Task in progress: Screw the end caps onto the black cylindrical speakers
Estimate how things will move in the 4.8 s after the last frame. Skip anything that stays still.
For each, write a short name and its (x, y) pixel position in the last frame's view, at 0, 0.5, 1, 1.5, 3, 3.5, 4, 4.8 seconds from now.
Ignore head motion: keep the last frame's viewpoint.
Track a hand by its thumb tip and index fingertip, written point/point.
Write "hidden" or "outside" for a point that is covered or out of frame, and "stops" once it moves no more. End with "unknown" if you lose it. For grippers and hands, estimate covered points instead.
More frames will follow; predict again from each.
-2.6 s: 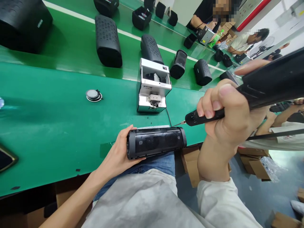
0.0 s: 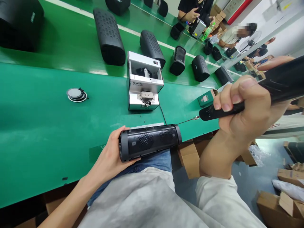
black electric screwdriver: (259, 94) (222, 101) (224, 96) (243, 21) hidden hidden hidden (216, 1)
black cylindrical speaker: (150, 142) (150, 142) (152, 140) (152, 141) (141, 147) (149, 144) (153, 142) (152, 141)
left hand: (138, 155)/(127, 126) (137, 155)/(126, 128) (138, 155)/(128, 127) (138, 156)/(125, 126) (142, 157)/(120, 129) (140, 157)/(125, 127) stops
right hand: (240, 76)/(265, 69) (202, 97)/(215, 100) (200, 96)/(212, 90) (156, 29)/(183, 19) unknown

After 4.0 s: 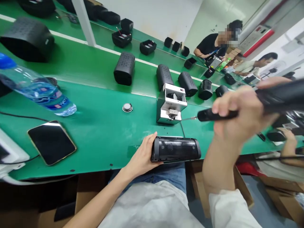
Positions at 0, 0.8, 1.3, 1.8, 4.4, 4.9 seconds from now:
black electric screwdriver: (259, 103) (226, 74) (236, 72) (223, 73) hidden hidden
right hand: (250, 85)/(268, 91) (198, 75)/(205, 78) (211, 70)/(212, 77) (203, 72)/(205, 74) unknown

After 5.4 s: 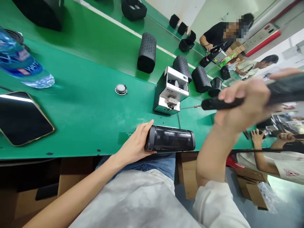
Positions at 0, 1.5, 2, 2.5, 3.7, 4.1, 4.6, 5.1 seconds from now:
black electric screwdriver: (261, 95) hidden (303, 189) (251, 163) (259, 58) (256, 65) (286, 116) outside
black cylindrical speaker: (171, 139) (169, 138) (167, 137) (170, 140) (169, 139) (168, 139) (164, 137) (164, 137)

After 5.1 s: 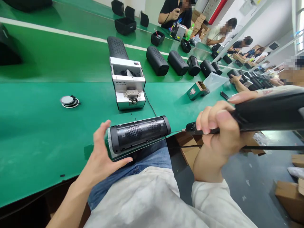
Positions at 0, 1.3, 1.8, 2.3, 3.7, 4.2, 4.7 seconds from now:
black electric screwdriver: (249, 116) (299, 110) (191, 119) (191, 118) (191, 120) (192, 118) (190, 118)
black cylindrical speaker: (140, 134) hidden (63, 37) (108, 51) stops
black cylindrical speaker: (157, 61) (157, 61) (157, 61) (157, 61) (187, 91) (190, 92) (190, 92)
black cylindrical speaker: (118, 49) (118, 49) (118, 49) (118, 49) (118, 49) (118, 49) (125, 78)
right hand: (211, 109)/(232, 105) (283, 110)/(268, 103) (196, 111)/(190, 112) (193, 110)/(187, 112) stops

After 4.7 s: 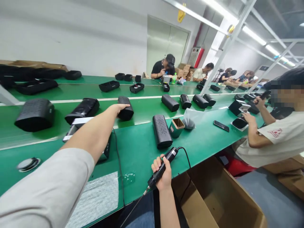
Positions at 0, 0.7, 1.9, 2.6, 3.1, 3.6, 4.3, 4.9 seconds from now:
black electric screwdriver: (162, 168) (187, 175) (25, 106) outside outside outside (22, 111) (25, 113)
black cylindrical speaker: (112, 129) (110, 173) (116, 199) (119, 195) (117, 196) (124, 190) (121, 193) (120, 195)
right hand: (164, 157)/(161, 158) (179, 175)/(181, 166) outside/(49, 108) outside outside unknown

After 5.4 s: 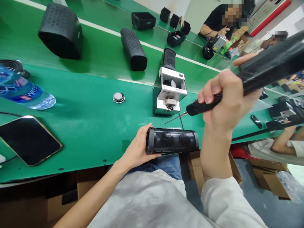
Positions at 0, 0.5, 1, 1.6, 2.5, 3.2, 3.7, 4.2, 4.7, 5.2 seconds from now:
black electric screwdriver: (249, 77) (246, 89) (231, 101) (260, 91) (258, 58) (301, 91) (238, 107) (259, 103) (268, 48) (246, 45)
black cylindrical speaker: (172, 141) (172, 141) (171, 140) (172, 142) (172, 142) (172, 139) (169, 140) (166, 142) (172, 142) (172, 142)
right hand: (224, 61)/(235, 65) (211, 84)/(234, 75) (187, 104)/(201, 103) (209, 91)/(228, 82) (229, 52)/(228, 59) (230, 96)/(242, 93) (215, 110)/(217, 111) (231, 111)/(233, 101) (250, 26)/(237, 44) (224, 46)/(215, 54)

